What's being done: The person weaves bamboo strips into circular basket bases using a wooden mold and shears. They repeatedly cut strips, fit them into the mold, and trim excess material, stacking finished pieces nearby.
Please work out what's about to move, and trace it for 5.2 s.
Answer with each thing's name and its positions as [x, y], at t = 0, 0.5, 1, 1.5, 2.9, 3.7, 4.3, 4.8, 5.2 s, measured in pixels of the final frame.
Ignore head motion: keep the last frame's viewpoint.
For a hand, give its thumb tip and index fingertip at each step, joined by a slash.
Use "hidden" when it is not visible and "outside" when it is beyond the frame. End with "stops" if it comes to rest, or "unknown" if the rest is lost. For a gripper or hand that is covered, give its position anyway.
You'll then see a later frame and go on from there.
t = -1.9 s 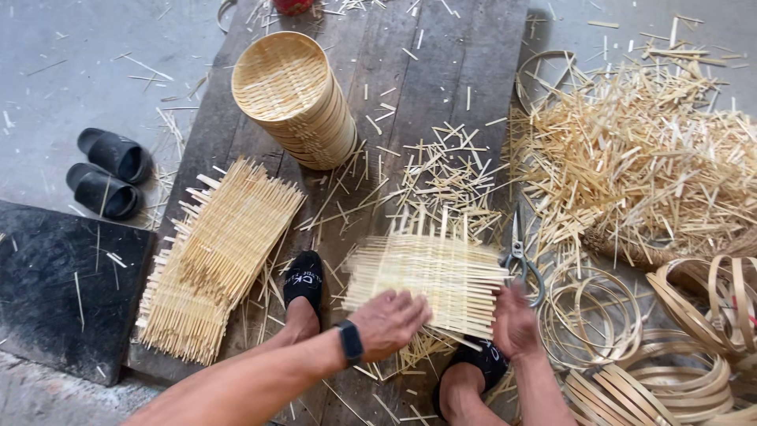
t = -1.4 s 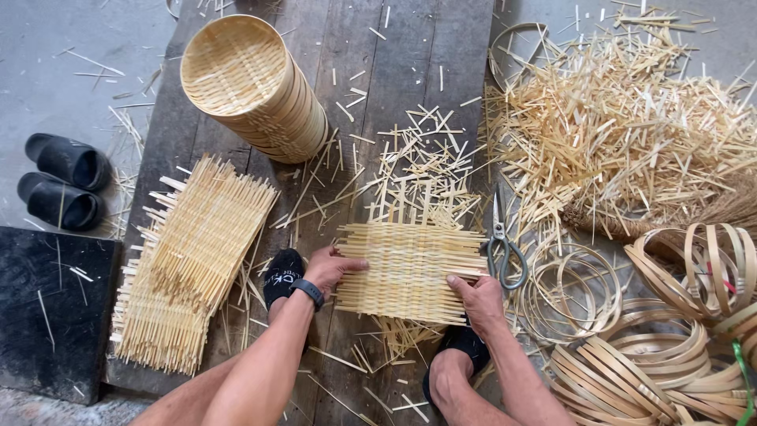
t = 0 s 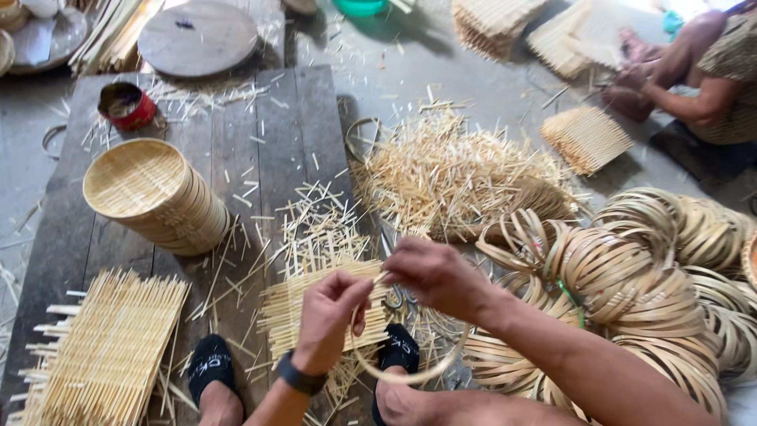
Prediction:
woven bamboo mat: [310, 308] [310, 308] [310, 308] [310, 308] [332, 302] [333, 305] [333, 301] [333, 301] [334, 284]
bamboo hoop: [409, 331] [373, 373] [317, 315] [322, 309] [334, 302] [333, 305] [334, 303] [331, 304] [332, 290]
left hand: [360, 274]/[369, 281] [293, 275]/[307, 327] [252, 276]/[264, 291] [266, 268]/[274, 287] [297, 310]/[272, 308] [303, 311]/[292, 311] [301, 306]/[294, 301] [295, 303]/[291, 300] [319, 263]/[319, 257]
right hand: [383, 279]/[388, 274] [319, 318]/[327, 313] [362, 262]/[347, 277] [361, 258]/[357, 282] [365, 293]/[387, 275] [362, 294]/[368, 287] [364, 290]/[367, 285] [365, 291]/[367, 288] [325, 336]/[320, 284]

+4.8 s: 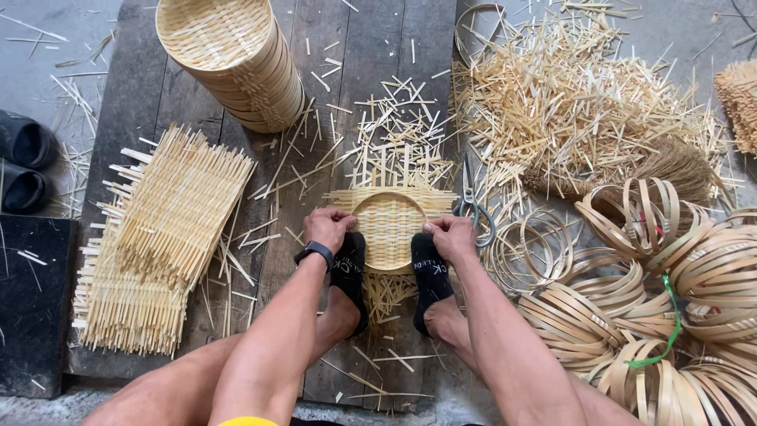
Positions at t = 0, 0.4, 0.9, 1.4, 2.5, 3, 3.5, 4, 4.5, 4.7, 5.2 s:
woven bamboo mat: [389, 228] [400, 211] [400, 208] [396, 206] [399, 192] [380, 226] [388, 209] [393, 208] [398, 213] [398, 212] [396, 219]
bamboo hoop: [389, 231] [397, 218] [394, 215] [390, 215] [401, 195] [377, 231] [391, 217] [396, 216] [398, 221] [399, 220] [397, 228]
round wooden mold: hidden hidden hidden hidden [401, 195] [382, 229] [395, 217] [397, 216] [401, 221] [404, 221] [401, 230]
metal shears: [470, 204] [470, 204] [470, 204] [470, 204] [470, 204] [458, 207] [469, 227] [438, 224] [447, 222] [443, 214] [436, 217]
left hand: [353, 219]/[348, 215] [389, 184]/[390, 177] [385, 179]/[386, 180] [383, 183]/[387, 180] [398, 213]/[398, 204] [397, 234]/[360, 206] [404, 241]/[399, 191] [419, 232]/[393, 197] [410, 244]/[410, 204] [408, 248]/[414, 208] [395, 256]/[413, 226]
right hand: [428, 227]/[431, 225] [379, 263]/[386, 208] [368, 250]/[370, 217] [378, 240]/[380, 213] [554, 214]/[556, 219] [452, 240]/[471, 224] [460, 250]/[476, 247] [454, 236]/[467, 232] [467, 226]/[474, 227] [452, 226]/[469, 219] [452, 230]/[463, 222]

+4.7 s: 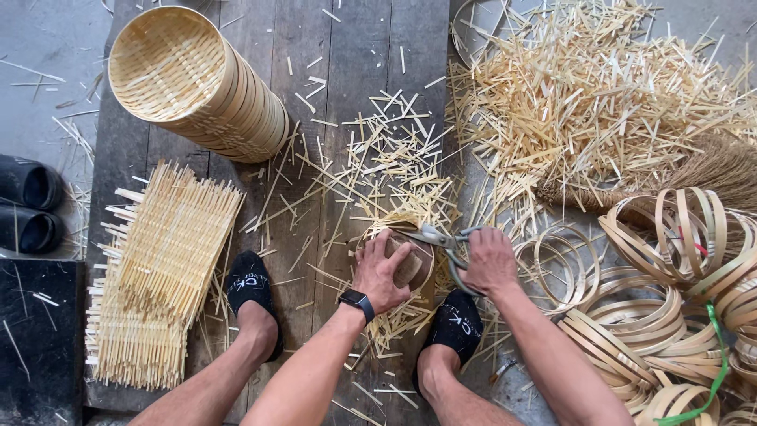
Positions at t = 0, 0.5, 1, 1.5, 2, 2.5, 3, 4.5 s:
metal shears: [450, 244] [443, 246] [448, 245] [448, 244] [448, 250] [450, 247] [453, 248] [490, 216]
left hand: [406, 289]/[410, 245] [392, 297]/[412, 264] [410, 280]/[385, 233] [395, 287]/[406, 239] [408, 275]/[376, 227] [403, 281]/[389, 228] [408, 278]/[379, 224] [387, 232]/[374, 220]
right hand: [461, 255]/[480, 248] [462, 259]/[474, 249] [462, 261]/[481, 247] [476, 256]/[484, 252] [465, 251]/[477, 247] [470, 248]/[477, 246] [475, 247]/[482, 247] [451, 253]/[454, 248]

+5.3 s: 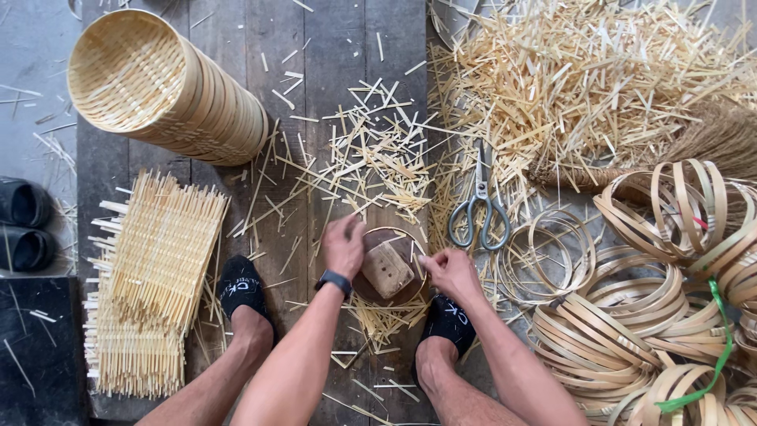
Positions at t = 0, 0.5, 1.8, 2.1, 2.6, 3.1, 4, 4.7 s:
woven bamboo mat: hidden hidden hidden [355, 250] [361, 242] [339, 161] [141, 67] [139, 65]
bamboo hoop: [389, 265] [391, 265] hidden [355, 251] [360, 243] [337, 162] [139, 67] [139, 65]
round wooden mold: [388, 267] [391, 264] [402, 259] [413, 272] [430, 283] [437, 280] [441, 276] [381, 254]
left hand: [361, 227]/[354, 221] [356, 258]/[355, 261] [399, 243]/[399, 236] [326, 219]/[338, 235] [331, 271]/[323, 248] [303, 218]/[317, 209] [137, 122]/[154, 116] [347, 251]/[344, 243]
right hand: [423, 260]/[433, 265] [423, 271]/[430, 273] [391, 282]/[409, 261] [434, 291]/[422, 251] [458, 302]/[438, 278] [467, 295]/[441, 278] [469, 290]/[445, 277] [419, 253]/[412, 243]

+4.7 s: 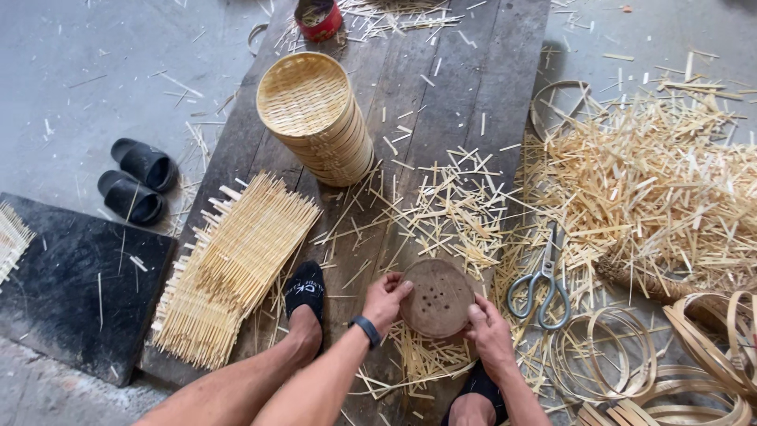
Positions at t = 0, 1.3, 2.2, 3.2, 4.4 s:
woven bamboo mat: [255, 240] [260, 233] [442, 305] [439, 295] [447, 321]
left hand: [408, 284]/[405, 277] [283, 262]/[269, 255] [413, 349]/[432, 334] [404, 286]/[394, 275] [452, 306]/[451, 386]
right hand: [479, 306]/[470, 296] [482, 351]/[478, 344] [512, 312]/[488, 311] [537, 315]/[554, 310] [463, 415]/[471, 413]

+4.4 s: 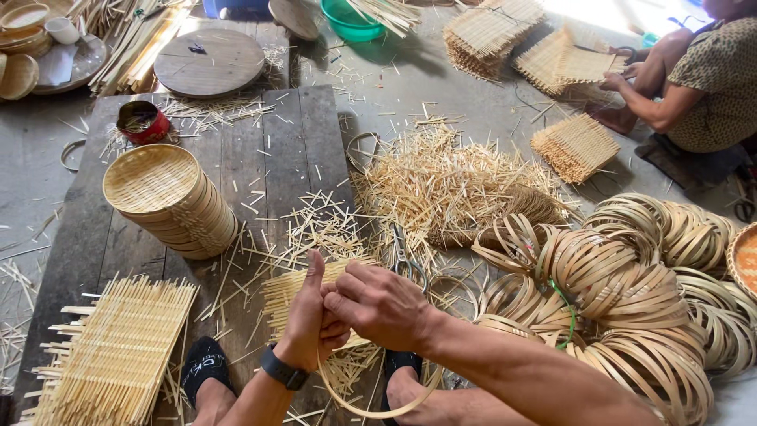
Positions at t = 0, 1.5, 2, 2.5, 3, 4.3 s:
woven bamboo mat: [310, 302] [310, 302] [310, 302] [310, 302] [310, 302] [315, 262]
bamboo hoop: [378, 361] [333, 301] [331, 299] stops
left hand: [310, 256]/[327, 305] [283, 260]/[285, 283] [293, 292]/[291, 291] [300, 302]/[295, 296] [303, 303]/[297, 297] [326, 269]/[327, 264]
right hand: [334, 305]/[337, 299] [369, 245]/[372, 269] [361, 287]/[365, 283] [364, 291]/[365, 285] [367, 287]/[369, 283] [321, 336]/[320, 283]

